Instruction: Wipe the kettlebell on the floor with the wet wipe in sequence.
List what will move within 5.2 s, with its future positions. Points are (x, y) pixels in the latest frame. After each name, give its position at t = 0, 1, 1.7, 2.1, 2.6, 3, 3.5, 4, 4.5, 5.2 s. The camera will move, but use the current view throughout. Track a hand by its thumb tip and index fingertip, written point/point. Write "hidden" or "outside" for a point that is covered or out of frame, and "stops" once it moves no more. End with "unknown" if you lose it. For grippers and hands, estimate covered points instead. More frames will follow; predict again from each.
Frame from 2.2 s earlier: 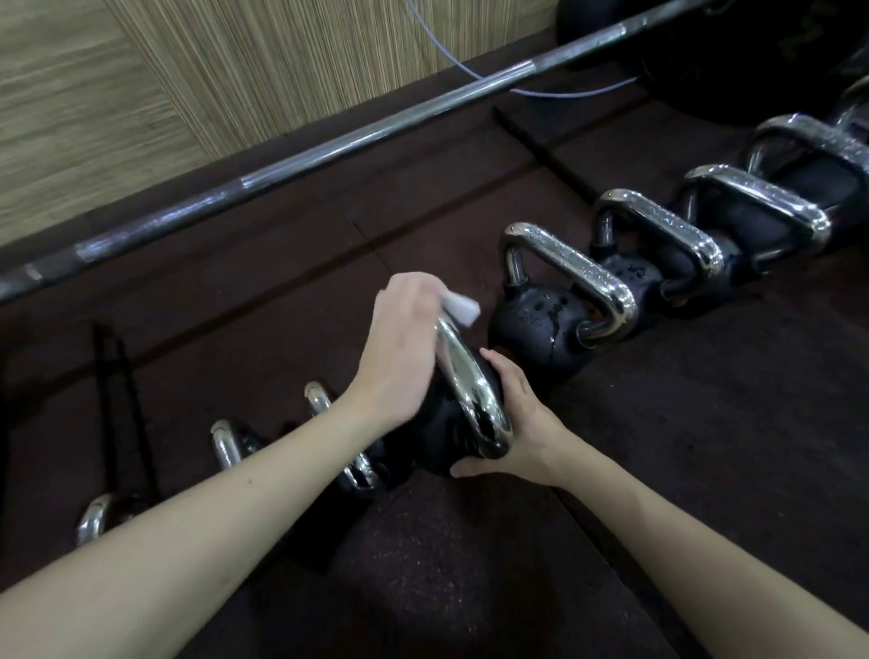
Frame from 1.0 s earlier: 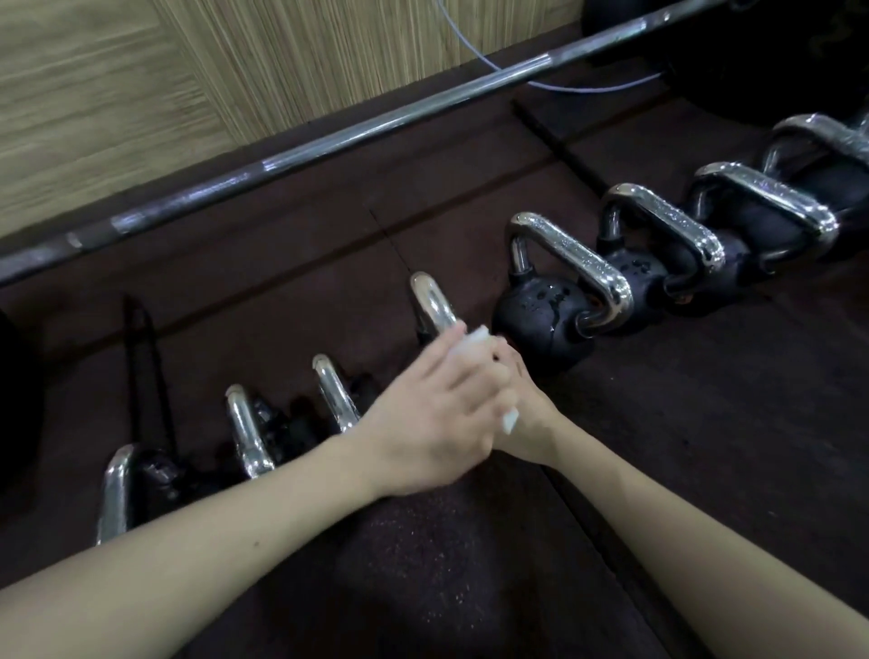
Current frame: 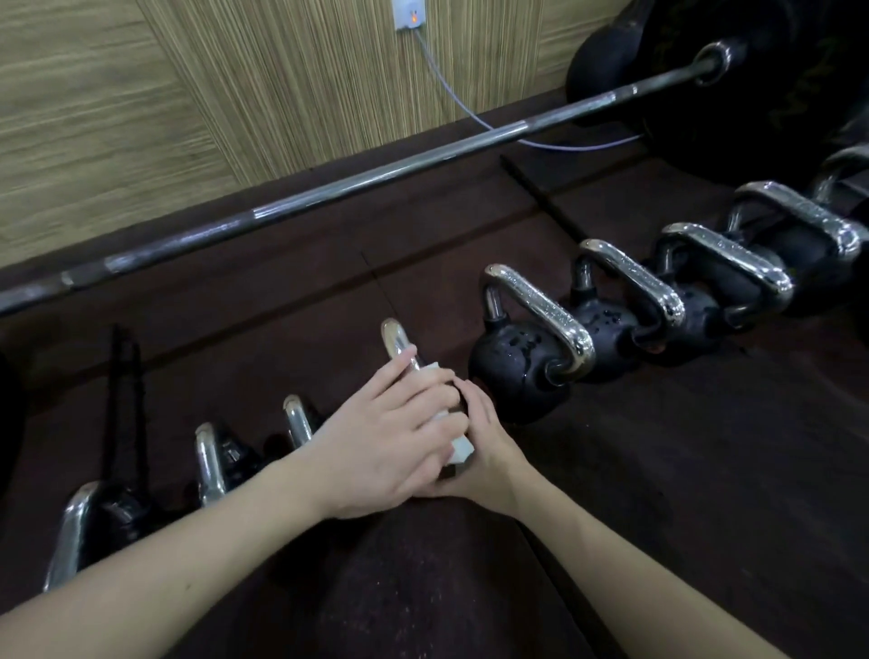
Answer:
white wet wipe: (454, 435) (412, 320) (427, 364) (414, 318) (525, 268) (524, 273) (523, 279) (521, 286) (546, 328) (568, 324)
left hand: (436, 447)/(443, 428) (395, 303)/(426, 320) (417, 347)/(429, 363) (413, 304)/(414, 328) (524, 273)/(524, 252) (539, 283)/(516, 306) (568, 309)/(540, 315) (590, 350)/(583, 334) (577, 302)/(548, 315) (604, 353)/(580, 357)
right hand: (412, 493)/(459, 382) (415, 496)/(458, 375) (418, 492)/(459, 374) (517, 430)/(543, 396) (508, 407)/(539, 354) (507, 409)/(539, 351) (506, 404)/(539, 352) (507, 402)/(536, 354) (508, 406)/(547, 342) (518, 400)/(538, 350)

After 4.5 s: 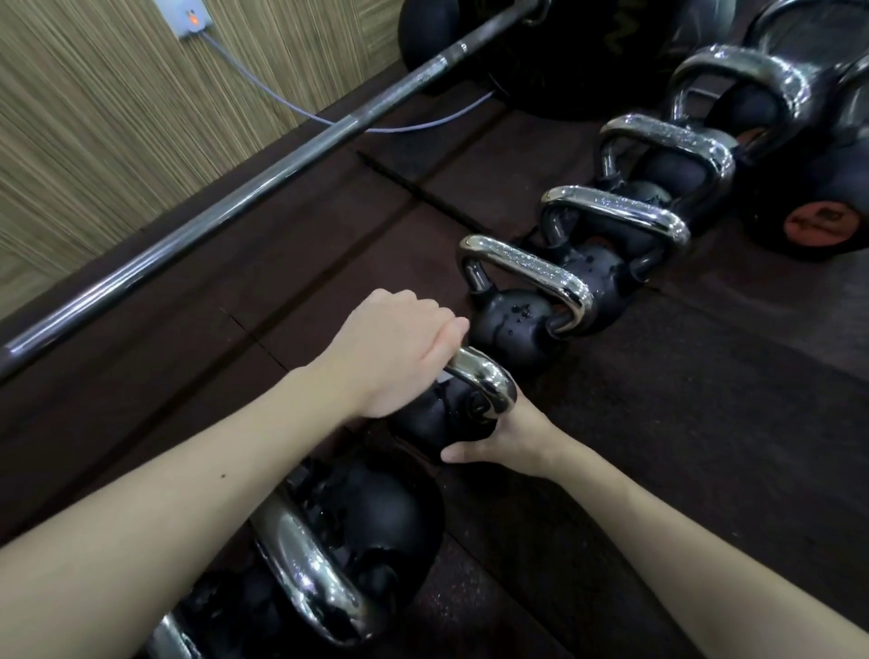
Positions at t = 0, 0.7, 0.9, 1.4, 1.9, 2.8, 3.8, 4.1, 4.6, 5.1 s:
white wet wipe: (444, 375) (468, 359) (475, 354) (490, 344) (453, 330) (394, 309) (474, 202) (520, 251) hidden hidden
left hand: (468, 331)/(442, 357) (519, 382)/(496, 390) (476, 354)/(454, 371) (545, 420)/(507, 406) (439, 303)/(422, 336) (418, 300)/(416, 326) (479, 209)/(486, 223) (515, 223)/(503, 250) (599, 289)/(574, 307) (586, 332)/(581, 335)
right hand: (441, 458)/(464, 360) (448, 453)/(456, 374) (451, 460)/(464, 354) (465, 437)/(462, 378) (452, 466)/(467, 353) (453, 465)/(472, 351) (521, 366)/(543, 327) (522, 364)/(547, 323) (529, 359)/(550, 322) (543, 365)/(551, 338)

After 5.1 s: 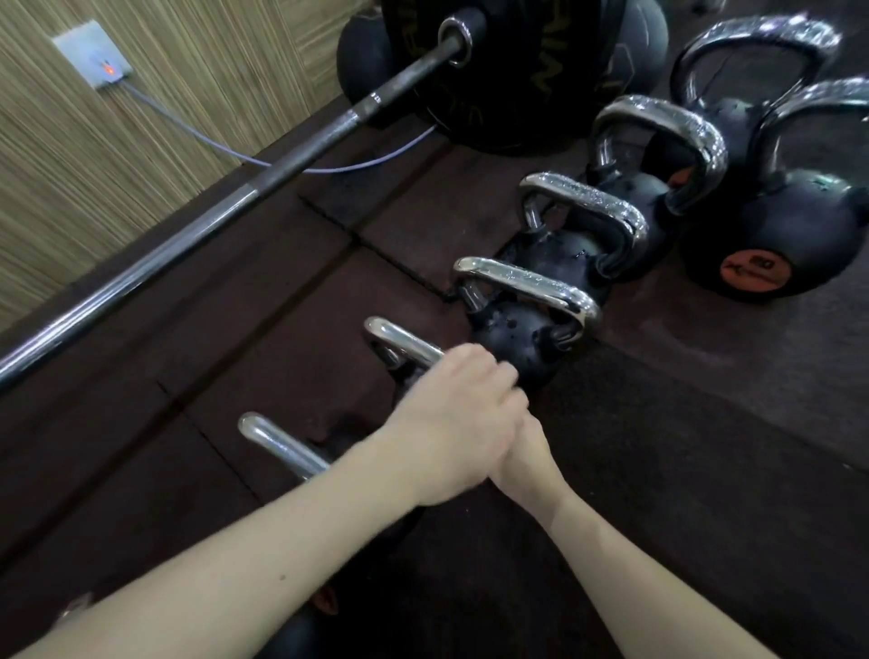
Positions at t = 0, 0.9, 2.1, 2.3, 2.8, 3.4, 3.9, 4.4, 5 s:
white wet wipe: hidden (492, 356) (410, 319) (406, 320) (397, 323) (488, 377) (450, 350) (412, 322) hidden
left hand: (493, 425)/(489, 427) (492, 422)/(486, 424) (410, 304)/(408, 338) (493, 385)/(473, 399) (382, 296)/(393, 330) (477, 369)/(465, 378) (426, 328)/(428, 358) (403, 309)/(422, 341) (533, 239)/(504, 282)
right hand: (467, 442)/(479, 407) (476, 441)/(484, 415) (443, 446)/(476, 377) (463, 441)/(480, 404) (443, 445)/(478, 372) (447, 440)/(472, 392) (442, 445)/(476, 376) (443, 453)/(478, 379) (538, 387)/(551, 336)

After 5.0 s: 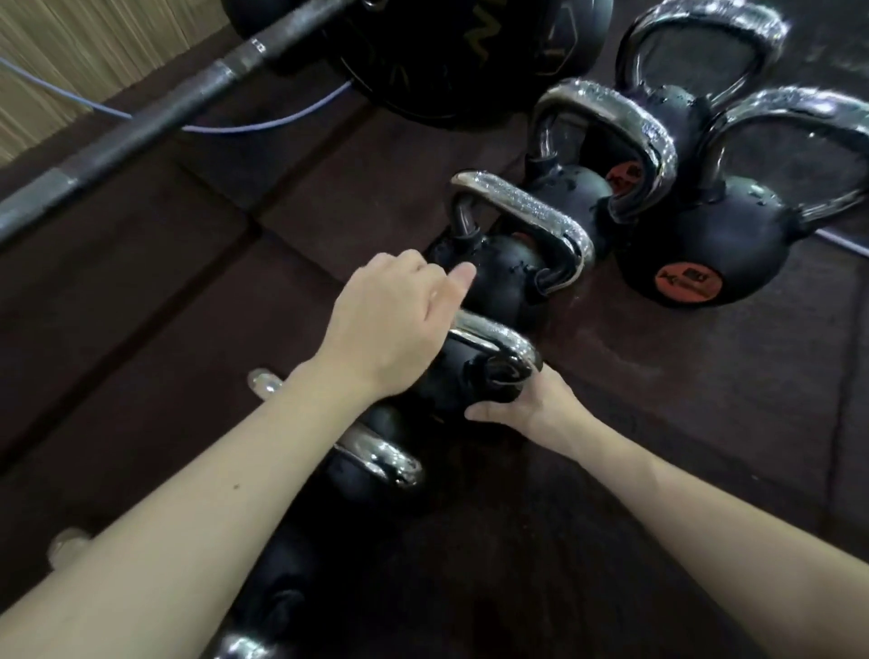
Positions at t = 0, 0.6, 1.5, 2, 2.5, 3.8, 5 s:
white wet wipe: hidden hidden hidden (474, 312) (510, 346) (478, 311) (531, 368)
left hand: (462, 268)/(429, 313) (403, 261)/(400, 305) (463, 301)/(453, 333) (474, 280)/(471, 318) (583, 391)/(522, 370) (496, 285)/(469, 320) (559, 382)/(518, 347)
right hand: (469, 419)/(484, 357) (465, 414)/(479, 354) (463, 415)/(481, 348) (463, 416)/(480, 353) (497, 410)/(492, 373) (466, 421)/(482, 354) (474, 396)/(482, 352)

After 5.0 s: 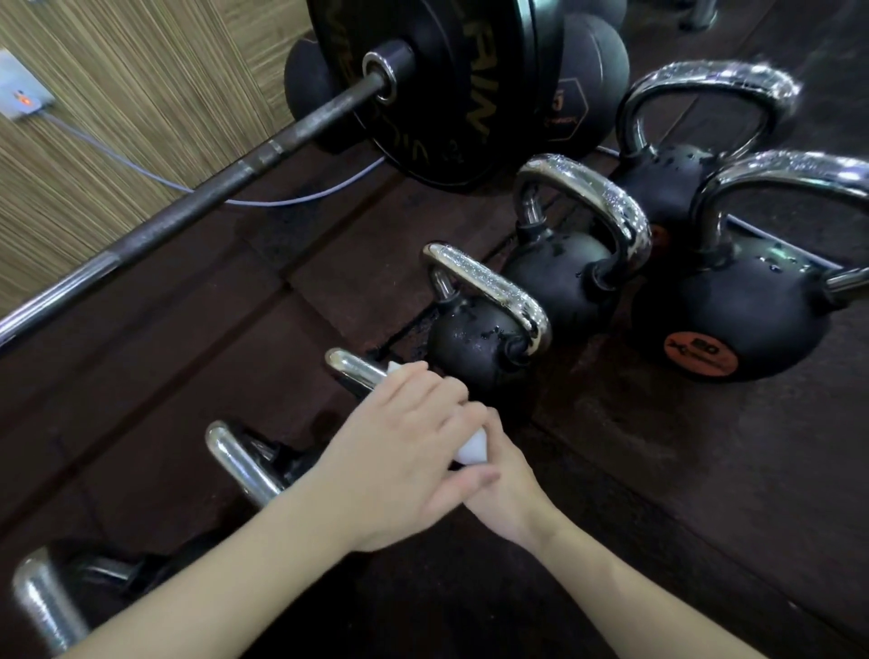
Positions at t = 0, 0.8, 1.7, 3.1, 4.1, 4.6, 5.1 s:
white wet wipe: (468, 444) (458, 232) (519, 312) (488, 257) (554, 352) (470, 253) (530, 319)
left hand: (490, 463)/(463, 419) (450, 230)/(464, 248) (503, 272)/(487, 293) (481, 250)/(489, 272) (537, 298)/(515, 314) (450, 230)/(449, 260) (511, 287)/(507, 289)
right hand: (439, 463)/(456, 417) (474, 378)/(501, 330) (480, 378)/(513, 319) (479, 376)/(515, 317) (476, 374)/(509, 319) (475, 372)/(517, 303) (472, 372)/(505, 308)

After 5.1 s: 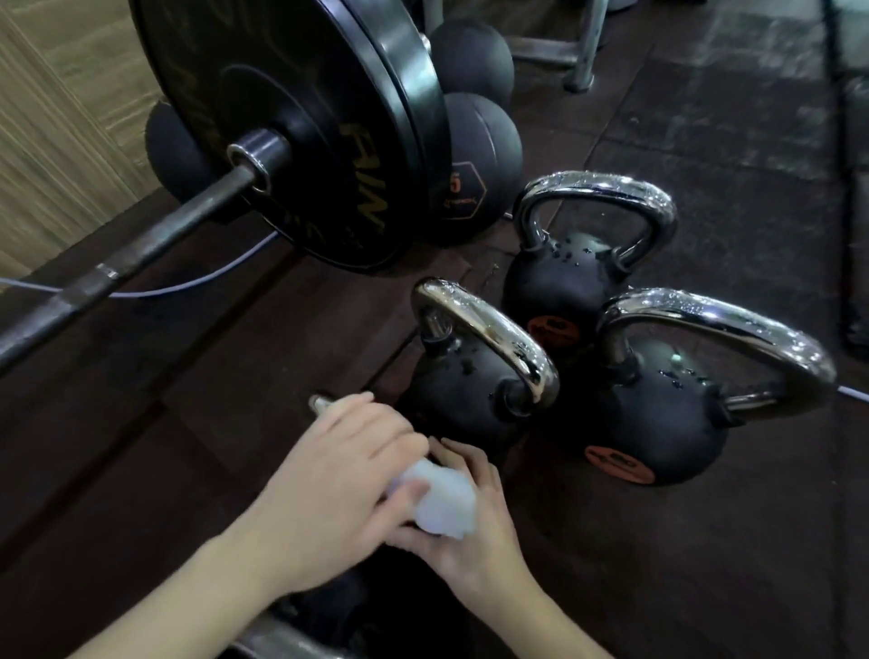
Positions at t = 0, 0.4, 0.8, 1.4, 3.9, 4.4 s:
white wet wipe: (440, 497) (353, 386) (364, 274) (556, 355) (475, 289) (570, 401)
left hand: (414, 464)/(412, 451) (334, 377)/(334, 423) (355, 266)/(364, 257) (563, 395)/(542, 348) (464, 241)/(467, 286) (556, 349)/(520, 355)
right hand: (383, 542)/(417, 444) (383, 549)/(425, 438) (475, 474)/(505, 451) (490, 429)/(524, 370) (482, 441)/(525, 367) (482, 442)/(516, 380)

